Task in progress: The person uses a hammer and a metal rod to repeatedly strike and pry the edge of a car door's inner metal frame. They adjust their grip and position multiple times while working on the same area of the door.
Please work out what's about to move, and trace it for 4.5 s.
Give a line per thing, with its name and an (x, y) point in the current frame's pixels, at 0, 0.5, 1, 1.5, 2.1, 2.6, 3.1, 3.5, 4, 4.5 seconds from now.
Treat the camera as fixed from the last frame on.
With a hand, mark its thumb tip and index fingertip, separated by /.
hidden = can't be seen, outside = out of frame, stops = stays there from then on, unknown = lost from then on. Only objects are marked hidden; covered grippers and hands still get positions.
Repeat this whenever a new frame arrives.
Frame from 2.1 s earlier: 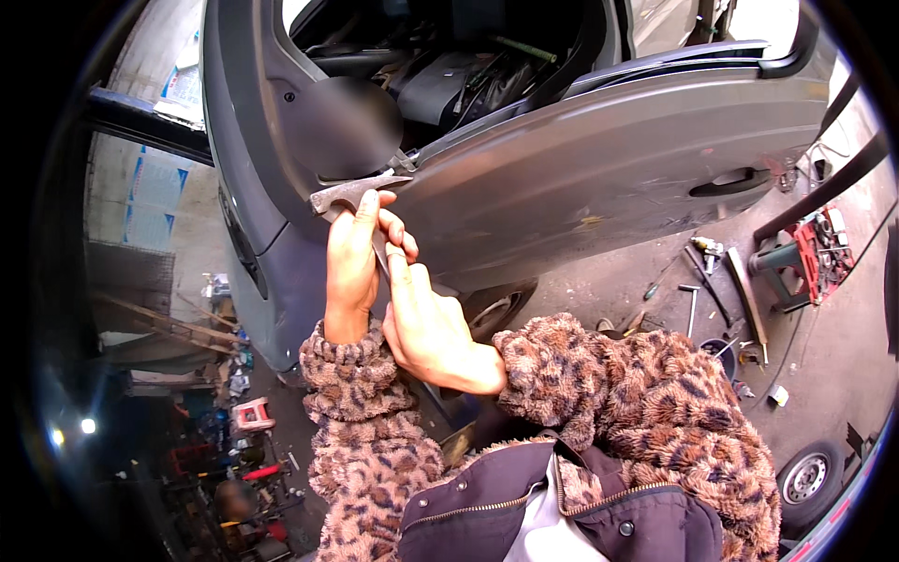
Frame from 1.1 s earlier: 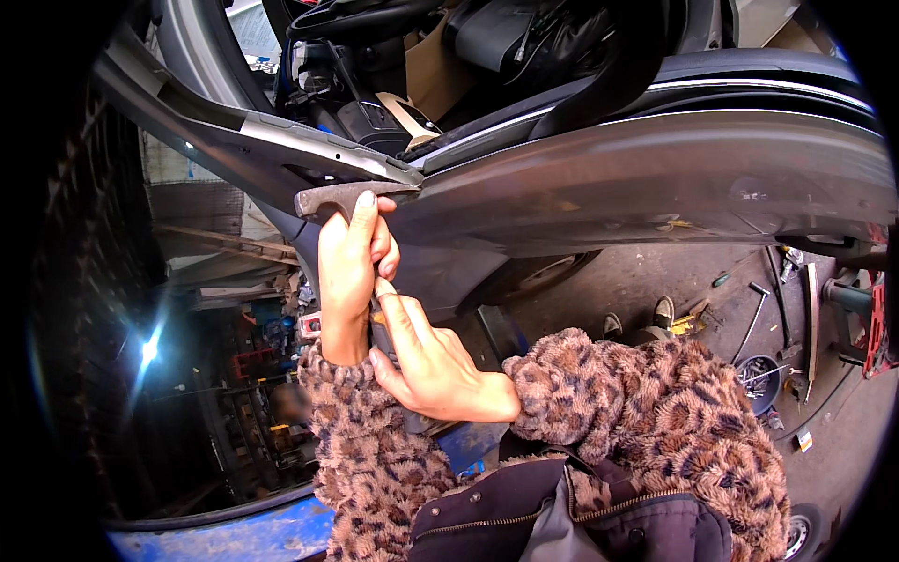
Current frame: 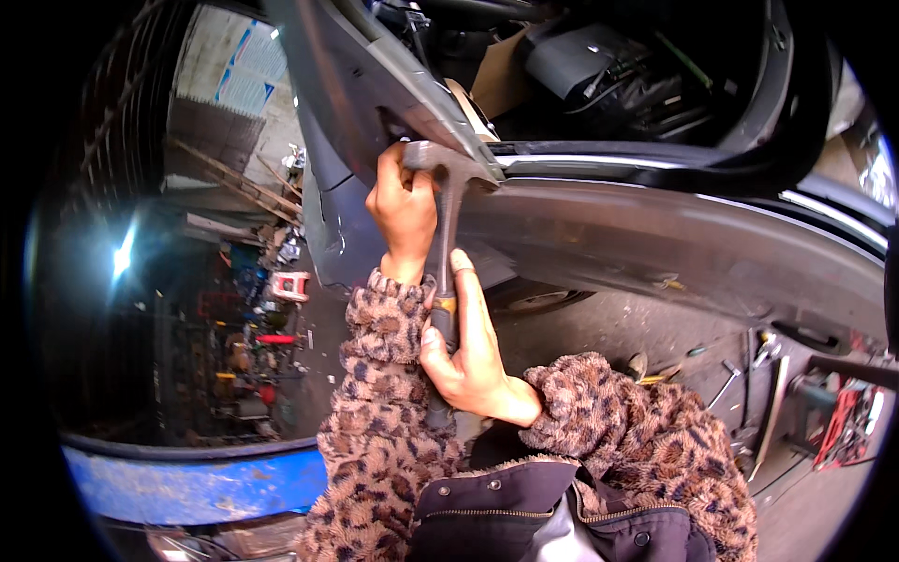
claw hammer with black and yellow grip: (445, 274) (469, 281) (470, 274) (477, 272) (473, 274) (468, 275) (472, 263) (472, 267) (470, 270) (437, 276)
small yellow and white wire connector: hidden hidden hidden hidden hidden hidden (428, 148) (411, 143) stops
left hand: (419, 165)/(413, 150) (440, 161)/(436, 144) (423, 157)/(431, 142) (409, 156)/(423, 142) (404, 157)/(413, 143) (405, 158)/(406, 149) (430, 184)/(436, 157) (431, 170)/(427, 147) (429, 175)/(427, 152) (453, 168)/(464, 191)
right hand: (430, 331)/(461, 258) (445, 329)/(488, 252) (450, 324)/(486, 250) (460, 320)/(487, 249) (457, 325)/(485, 248) (452, 325)/(481, 248) (458, 314)/(483, 236) (459, 318)/(482, 241) (459, 320)/(481, 245) (422, 317)/(456, 245)

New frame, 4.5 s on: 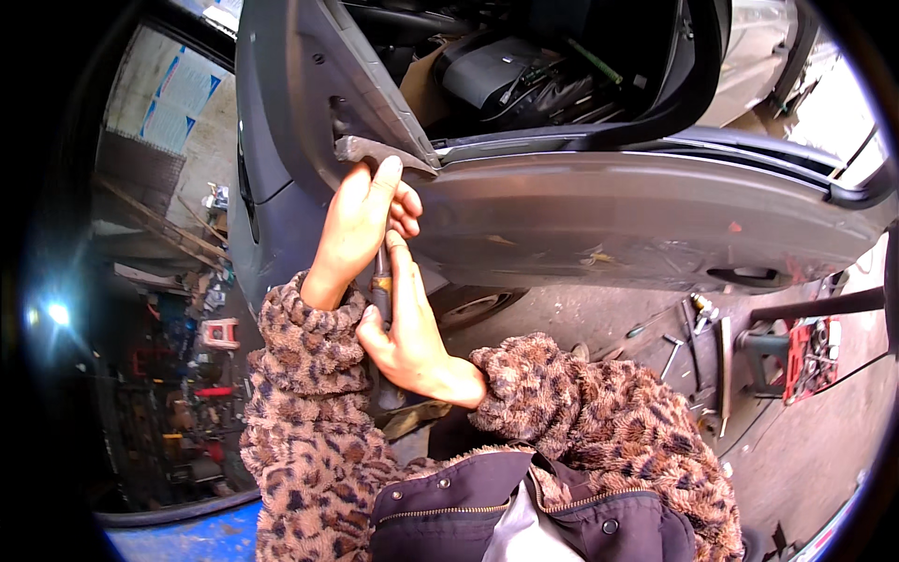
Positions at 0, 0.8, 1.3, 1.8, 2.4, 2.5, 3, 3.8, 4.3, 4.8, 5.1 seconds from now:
claw hammer with black and yellow grip: (382, 267) (372, 289) (408, 277) (413, 277) (412, 239) (414, 224) (419, 209) (411, 252) (399, 265) (376, 242) (379, 234)
black rubber window seal: (681, 119) (681, 119) (681, 119) (681, 119) (670, 173) (658, 169) (644, 161) (651, 143) (685, 86) (639, 165) (639, 165)
left hand: (394, 157)/(402, 182) (356, 184)/(394, 201) (399, 176)/(434, 196) (410, 179)/(446, 199) (409, 181)/(437, 218) (411, 176)/(419, 229) (412, 177)/(433, 223) (415, 176)/(450, 204) (402, 167)/(431, 187) (396, 152)/(423, 167) (396, 146)/(420, 162)
right hand: (369, 313)/(398, 234) (364, 355)/(375, 298) (391, 341)/(407, 290) (664, 251)/(667, 197) (711, 133)/(697, 132) (702, 127)/(696, 122) (701, 120)/(697, 102) (700, 120)/(709, 112) (617, 108)/(661, 79) (616, 403)/(616, 406) (586, 475)/(579, 478)

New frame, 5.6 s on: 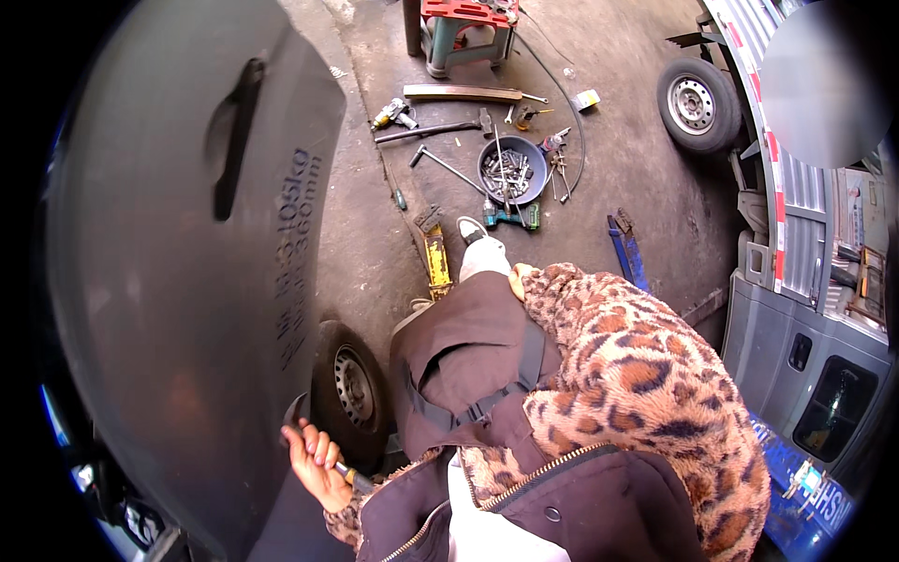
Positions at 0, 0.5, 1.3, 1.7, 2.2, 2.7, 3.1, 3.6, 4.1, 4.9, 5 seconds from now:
claw hammer with black and yellow grip: (344, 471) (430, 316) (404, 357) (391, 530) outside (284, 551) (269, 548) (262, 553) stops
T-shaped metal rod: (500, 166) (502, 172) (475, 168) (346, 334) hidden (262, 321) (139, 365) (169, 375) (128, 329) (175, 369) (121, 329)
left hand: (280, 429)/(301, 422) (410, 290)/(428, 297) (376, 319)/(391, 314) (342, 511)/(350, 499) outside/(288, 555) (236, 537)/(239, 521) (227, 533)/(232, 519) stops
right hand: (508, 276)/(514, 275) (513, 230)/(520, 233) (485, 210)/(486, 214) (347, 373)/(344, 365) (61, 323)/(74, 337) (208, 430)/(209, 411) (143, 451)/(159, 442) (162, 453)/(176, 447) (139, 445)/(153, 437) (164, 457)/(170, 443) (147, 451)/(158, 439)

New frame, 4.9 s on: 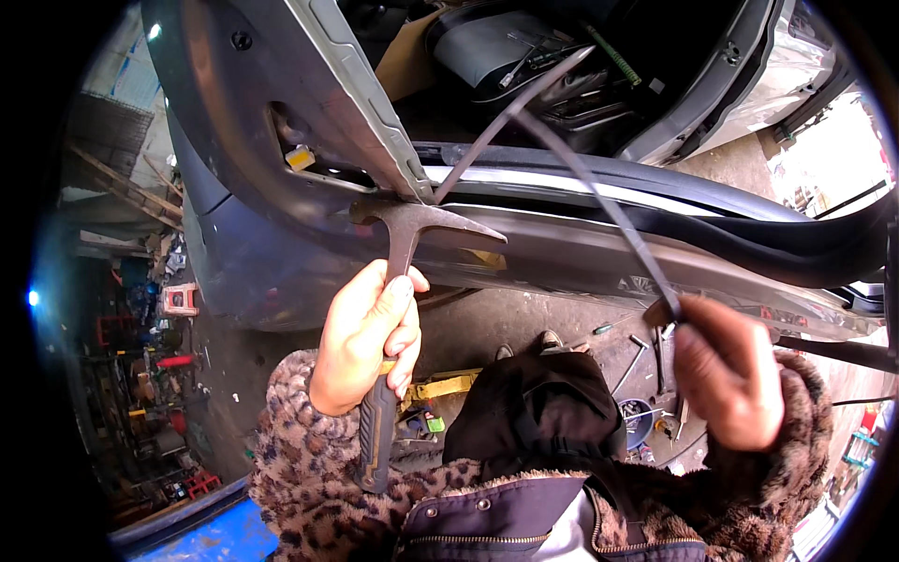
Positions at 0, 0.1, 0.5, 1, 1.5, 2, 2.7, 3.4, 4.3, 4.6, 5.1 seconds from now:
T-shaped metal rod: (605, 200) (674, 143) (582, 212) (581, 219) (580, 222) (609, 207) (657, 168) (659, 156) (605, 191) (638, 156) (626, 168)
right hand: (683, 334)/(665, 315) (700, 305)/(675, 295) (670, 334)/(650, 319) (674, 331)/(657, 312) (680, 326)/(662, 314) (685, 322)/(667, 311) (691, 299)/(674, 305) (699, 292)/(683, 276) (673, 327)/(664, 309) (690, 309)/(673, 299) (681, 319)/(667, 309)

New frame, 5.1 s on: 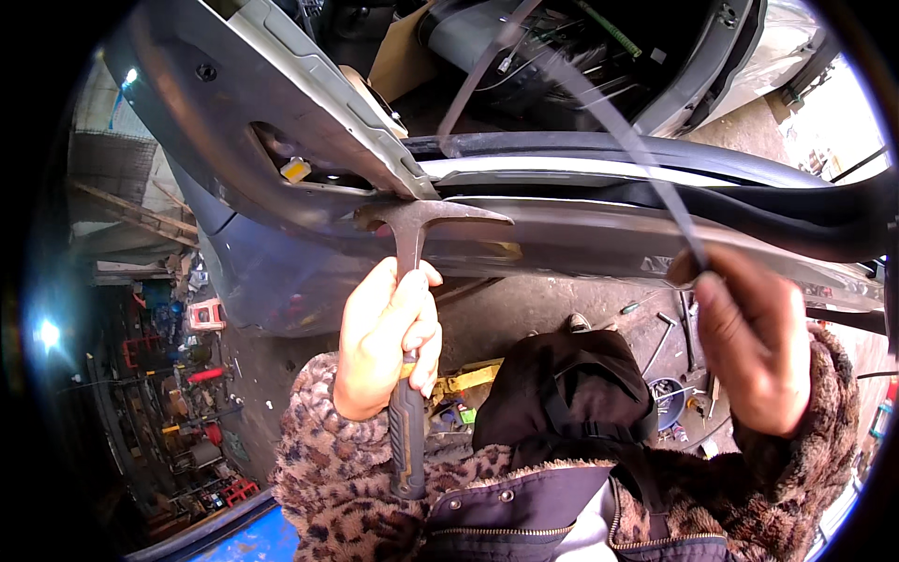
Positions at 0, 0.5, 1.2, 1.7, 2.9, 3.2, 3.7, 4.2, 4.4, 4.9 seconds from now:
claw hammer with black and yellow grip: (407, 348) (410, 351) (436, 366) (444, 359) (403, 339) (430, 336) (448, 355) (456, 337) (468, 326) (473, 318)
T-shaped metal rod: (628, 140) (582, 183) (644, 129) (630, 129) (876, 186) hidden hidden (593, 61) (595, 90) (601, 74)
left hand: (414, 271)/(437, 278) (417, 272)/(440, 279) (445, 278)/(464, 290) (453, 278)/(473, 290) (423, 239)/(450, 241) (439, 254)/(464, 255) (449, 278)/(471, 273) (462, 267)/(487, 265) (471, 260)/(497, 262) (470, 248)/(501, 263)
right hand: (700, 296)/(685, 286) (671, 320)/(657, 315) (725, 273)/(693, 280) (726, 274)/(706, 271) (704, 502)/(698, 477) (882, 368)/(867, 341) unknown

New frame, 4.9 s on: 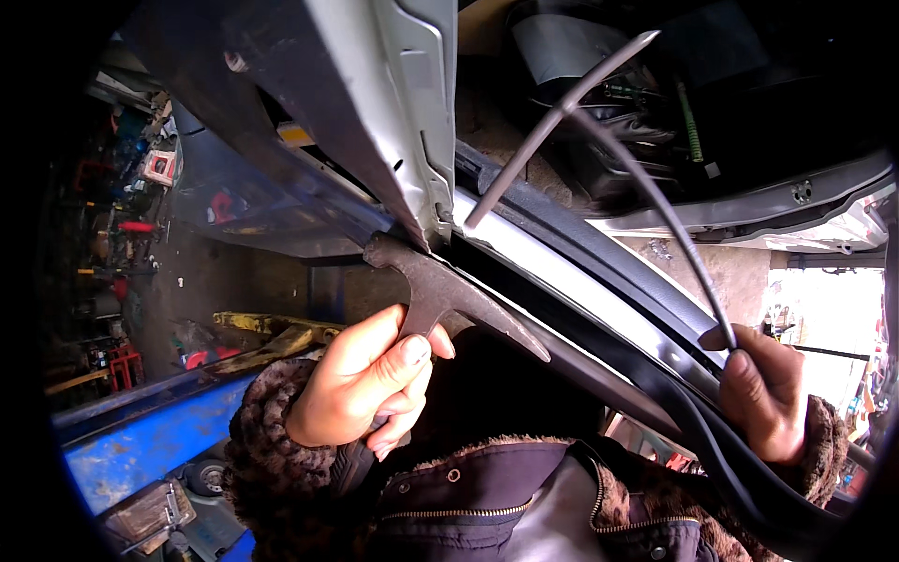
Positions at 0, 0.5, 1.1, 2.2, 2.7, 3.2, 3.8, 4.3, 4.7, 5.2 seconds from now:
T-shaped metal rod: (664, 208) (765, 178) (709, 235) (634, 245) (726, 205) (725, 214) (637, 254) (759, 194) (637, 262) (777, 193)
right hand: (738, 354)/(709, 352) (787, 339)/(767, 325) (742, 377)/(743, 344) (744, 374)/(741, 348) (765, 360)/(762, 330) (746, 381)/(745, 344) (734, 388)/(732, 348) (763, 371)/(763, 333) (723, 400)/(726, 358) (793, 354)/(783, 325)

